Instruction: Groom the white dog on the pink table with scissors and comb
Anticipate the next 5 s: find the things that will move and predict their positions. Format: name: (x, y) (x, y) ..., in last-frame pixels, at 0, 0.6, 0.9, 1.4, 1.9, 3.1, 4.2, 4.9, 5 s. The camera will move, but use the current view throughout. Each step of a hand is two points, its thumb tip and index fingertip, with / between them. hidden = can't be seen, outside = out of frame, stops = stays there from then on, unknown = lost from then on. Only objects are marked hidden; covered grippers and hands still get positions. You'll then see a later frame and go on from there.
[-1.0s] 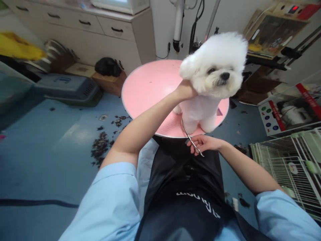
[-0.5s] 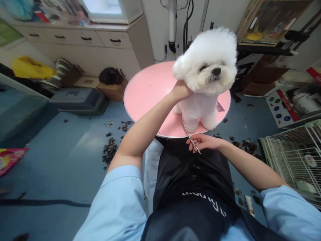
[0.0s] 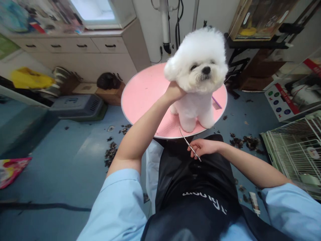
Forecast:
curved silver grooming scissors: (191, 147) (194, 143) (194, 145) (200, 146) (192, 145) (195, 139) (190, 141) (191, 145) (192, 145)
right hand: (194, 158)/(189, 151) (200, 153)/(191, 148) (199, 156)/(191, 150) (192, 150)/(195, 156) (188, 154)/(188, 145) (191, 153)/(190, 145) (184, 152)/(185, 145) (184, 156)/(185, 149) (185, 155)/(186, 148)

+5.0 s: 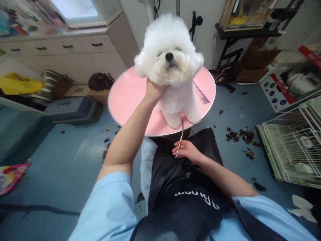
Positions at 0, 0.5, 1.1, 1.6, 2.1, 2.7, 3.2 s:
curved silver grooming scissors: (180, 142) (182, 138) (180, 133) (180, 131) (177, 130) (209, 91) hidden
fluffy white dog: (172, 72) (169, 73) (169, 73) (172, 68) (173, 69) (171, 80) (190, 58)
left hand: (173, 71)/(163, 56) (169, 74)/(158, 61) (166, 75)/(157, 65) (175, 78)/(159, 60) (176, 77)/(162, 61) (172, 87)/(162, 75) (194, 55)/(185, 50)
right hand: (172, 152)/(175, 145) (178, 150)/(178, 143) (178, 146)/(176, 139) (176, 141)/(176, 135) (172, 136)/(173, 131) (206, 99)/(210, 104) unknown

